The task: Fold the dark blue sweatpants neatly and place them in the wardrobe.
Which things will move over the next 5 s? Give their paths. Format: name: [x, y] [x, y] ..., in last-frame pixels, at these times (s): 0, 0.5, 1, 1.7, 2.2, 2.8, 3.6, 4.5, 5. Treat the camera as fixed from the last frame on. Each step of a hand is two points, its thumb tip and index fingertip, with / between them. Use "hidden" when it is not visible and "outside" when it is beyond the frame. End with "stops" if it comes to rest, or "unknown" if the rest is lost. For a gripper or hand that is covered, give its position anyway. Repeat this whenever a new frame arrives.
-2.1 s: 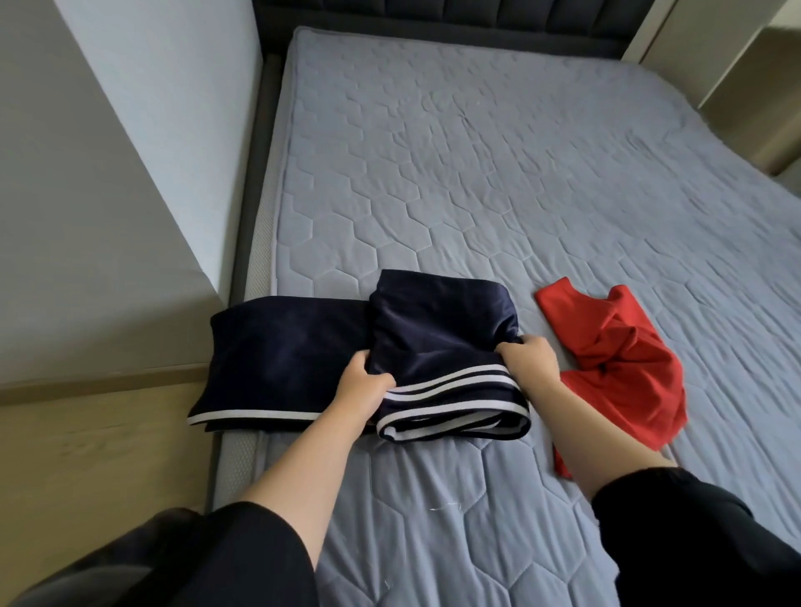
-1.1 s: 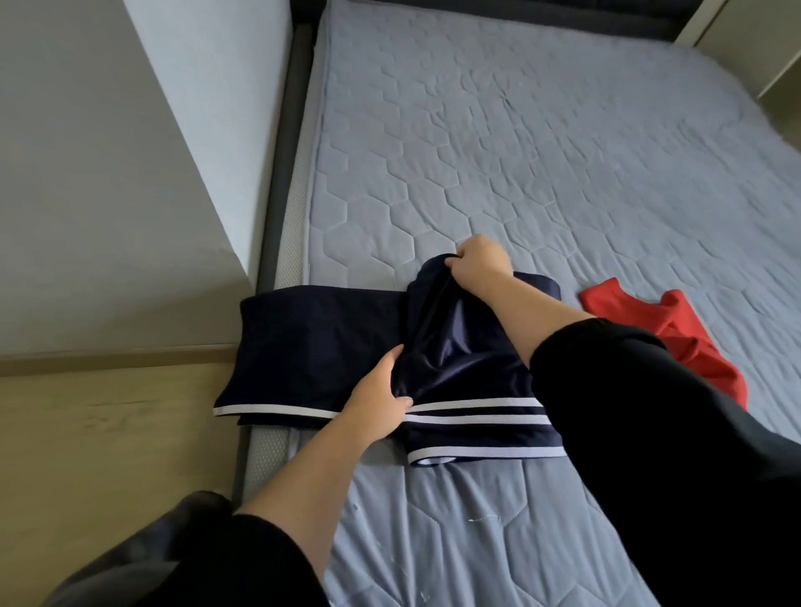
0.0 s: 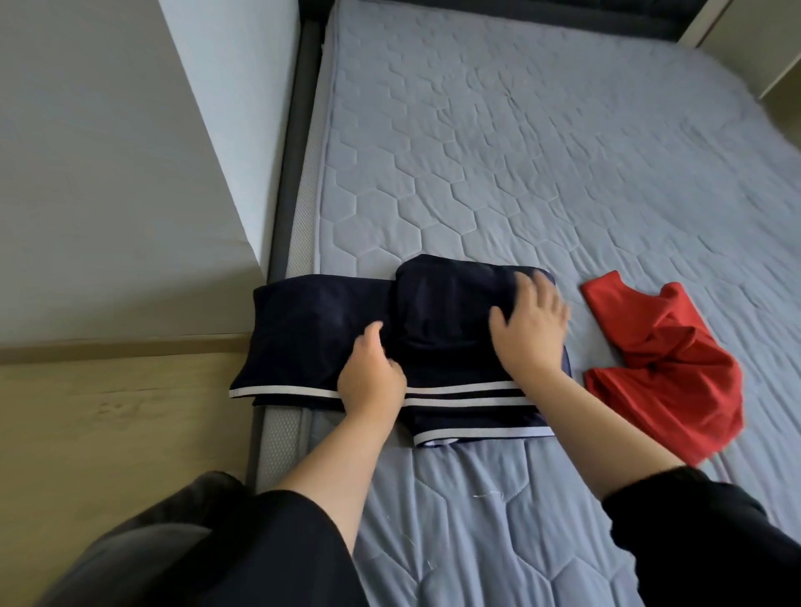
dark blue sweatpants with white stripes: [413, 348] [432, 326] [481, 316] [383, 349] [405, 283] [344, 348] [357, 338] [351, 348] [361, 348]
left hand: [385, 356]/[379, 324] [452, 356]/[441, 333] [483, 338]/[498, 340] [347, 331]/[306, 325] [332, 314]/[320, 306] [257, 303]/[253, 337] [286, 280]/[278, 262] [313, 317]/[312, 284] [331, 328]/[323, 293]
right hand: [497, 311]/[519, 282] [524, 330]/[517, 349] [522, 259]/[540, 268] [422, 332]/[431, 347] [435, 250]/[440, 238] [384, 307]/[398, 281] [389, 264]/[403, 271] [393, 275]/[386, 244] [406, 315]/[429, 321]

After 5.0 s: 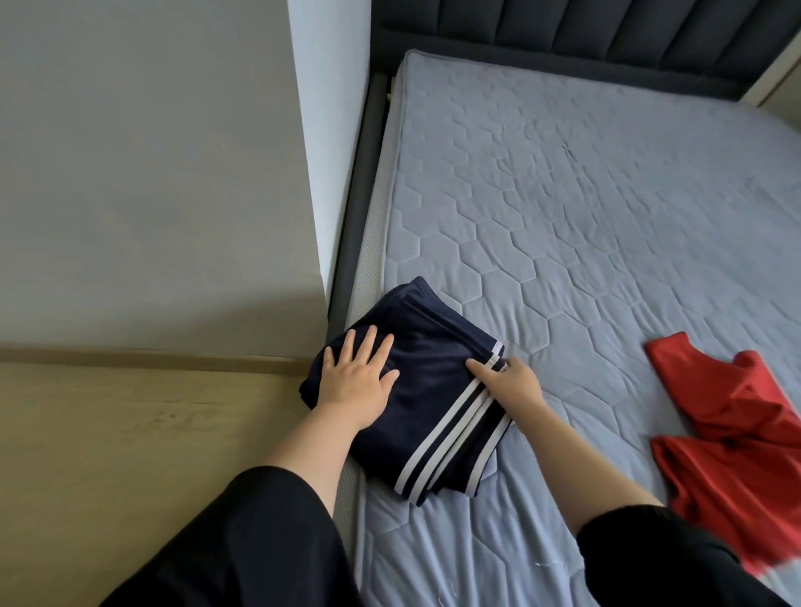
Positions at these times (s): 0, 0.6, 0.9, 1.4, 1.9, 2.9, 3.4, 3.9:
dark blue sweatpants with white stripes: [419, 388] [405, 379] [127, 367] outside hidden hidden hidden hidden
left hand: [393, 365]/[387, 331] [369, 340]/[372, 287] [188, 309]/[147, 221] outside unknown
right hand: [466, 360]/[487, 367] [428, 325]/[428, 321] [244, 297]/[231, 278] outside unknown

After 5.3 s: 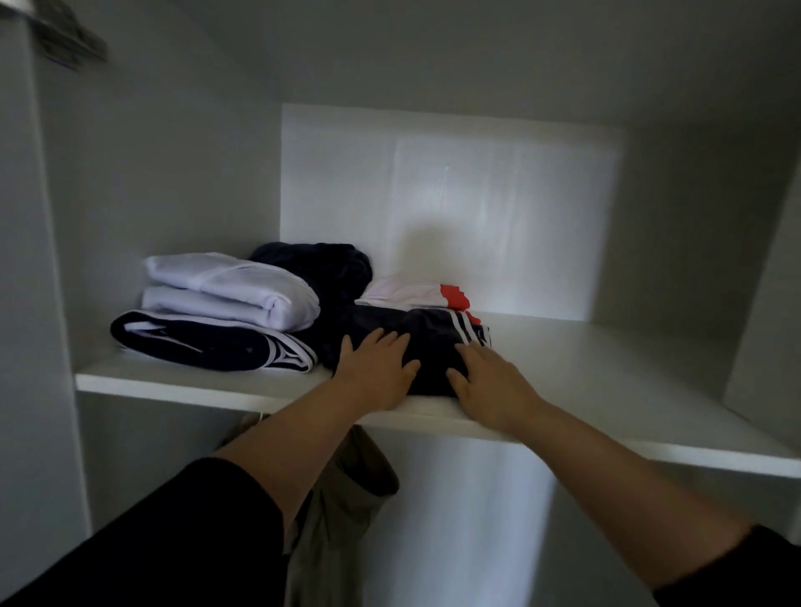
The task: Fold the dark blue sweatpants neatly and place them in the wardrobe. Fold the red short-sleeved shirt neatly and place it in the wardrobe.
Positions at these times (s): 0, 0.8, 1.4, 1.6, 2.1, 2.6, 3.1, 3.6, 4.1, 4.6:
dark blue sweatpants with white stripes: [423, 348] outside hidden hidden hidden hidden hidden hidden hidden hidden

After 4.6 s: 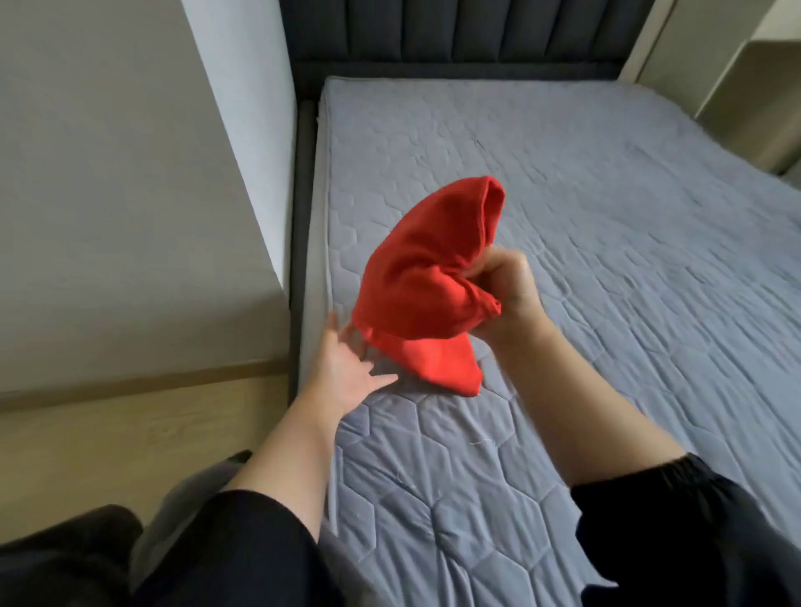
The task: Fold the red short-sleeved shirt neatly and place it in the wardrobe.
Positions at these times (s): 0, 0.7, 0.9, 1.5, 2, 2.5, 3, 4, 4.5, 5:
red short-sleeved polo shirt: [425, 288] [400, 333] [401, 331] [388, 340] [381, 334] [401, 357] [362, 221] [178, 139] [154, 147] [123, 160]
left hand: [339, 309]/[370, 309] [395, 369]/[350, 330] [382, 344]/[342, 316] [335, 323]/[327, 325] [316, 311]/[324, 318] [341, 302]/[348, 297] outside unknown
right hand: [458, 286]/[450, 268] [456, 355]/[466, 331] [429, 333]/[430, 330] [462, 277]/[465, 284] [415, 364]/[409, 361] [404, 360]/[409, 311] [389, 94]/[420, 46] outside outside outside

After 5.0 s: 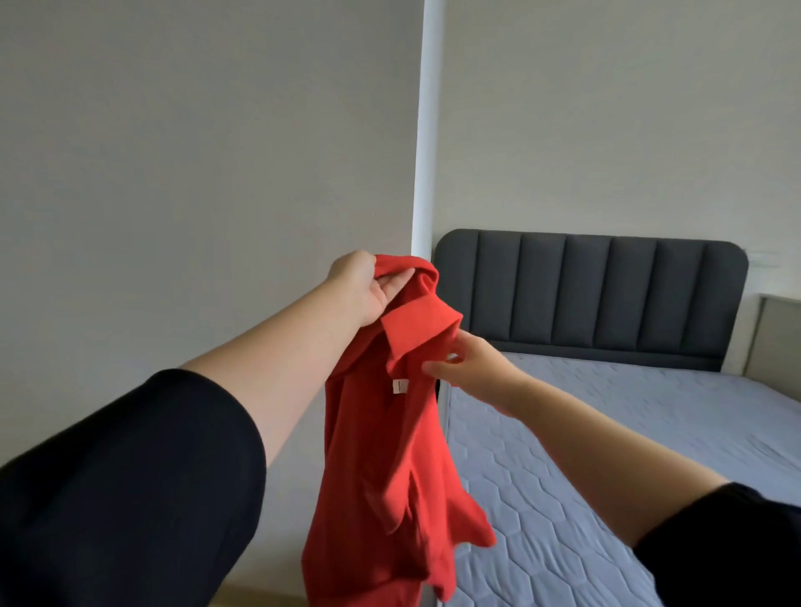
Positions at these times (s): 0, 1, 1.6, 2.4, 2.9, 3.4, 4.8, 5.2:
red short-sleeved polo shirt: [388, 444] [438, 465] [419, 467] [396, 474] [413, 431] [559, 479] outside outside
left hand: [381, 265]/[395, 256] [401, 297]/[398, 305] [325, 302]/[337, 306] [337, 346]/[336, 341] [408, 244]/[370, 263] [508, 208]/[457, 246] outside outside
right hand: [423, 365]/[420, 351] [431, 319]/[438, 318] [508, 327]/[493, 332] [473, 346]/[473, 341] [548, 259]/[546, 266] [671, 223]/[685, 238] outside [708, 573]/[763, 583]

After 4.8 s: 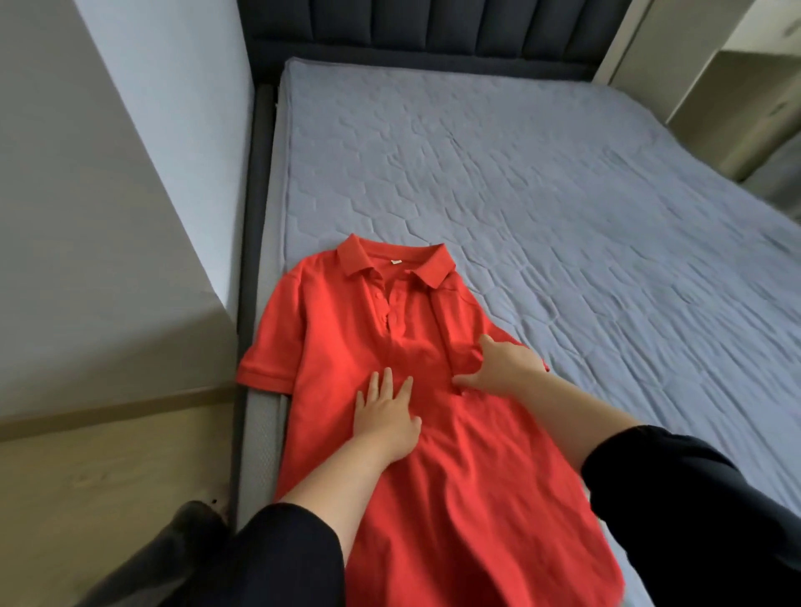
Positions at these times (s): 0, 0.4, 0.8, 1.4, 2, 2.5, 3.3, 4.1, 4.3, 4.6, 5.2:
red short-sleeved polo shirt: [432, 426] [430, 424] [405, 418] [421, 404] [418, 412] [409, 441] [422, 447] [420, 446] [417, 444] [420, 446] [421, 463]
left hand: [417, 413]/[406, 369] [416, 413]/[407, 370] [277, 357]/[278, 336] [249, 355]/[251, 379] [241, 369]/[212, 349] [328, 458]/[336, 404] outside/[429, 596] outside/[452, 588] outside/[445, 594] outside/[457, 597] outside/[387, 585]
right hand: [455, 377]/[483, 348] [577, 286]/[623, 283] [377, 364]/[389, 320] [341, 401]/[367, 365] [338, 403]/[364, 366] [381, 472]/[377, 421] outside/[507, 593] outside [621, 599]/[604, 534] [599, 579]/[613, 593] [448, 587]/[453, 587]

